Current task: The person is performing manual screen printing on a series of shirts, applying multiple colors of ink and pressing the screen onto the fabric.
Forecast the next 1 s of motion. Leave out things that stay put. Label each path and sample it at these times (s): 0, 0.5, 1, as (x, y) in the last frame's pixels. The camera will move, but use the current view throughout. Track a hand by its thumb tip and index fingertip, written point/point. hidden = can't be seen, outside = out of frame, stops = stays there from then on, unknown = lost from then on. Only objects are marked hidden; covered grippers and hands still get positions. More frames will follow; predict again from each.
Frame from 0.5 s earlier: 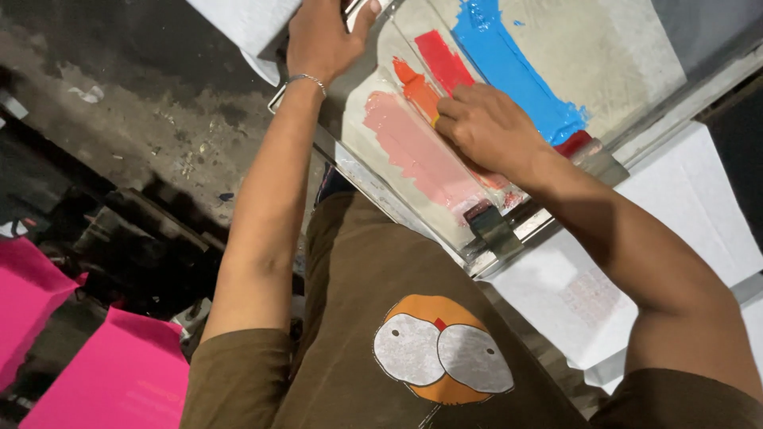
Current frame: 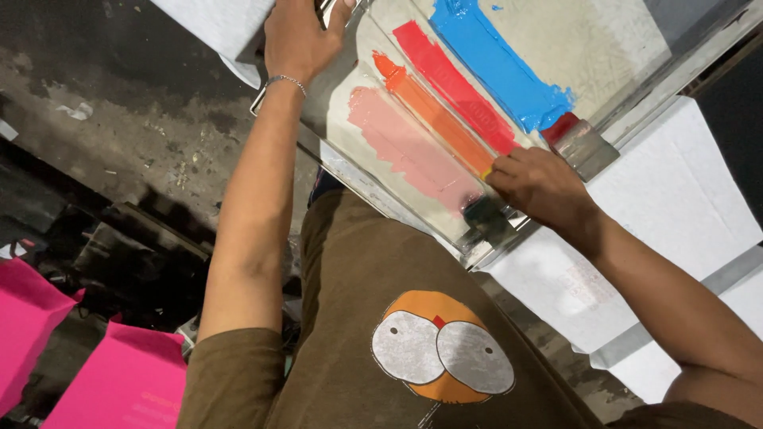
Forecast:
small yellow squeegee: (491, 170) (406, 83) (467, 142)
right hand: (495, 179)/(504, 186) (430, 79)/(425, 95) (499, 147)/(490, 161)

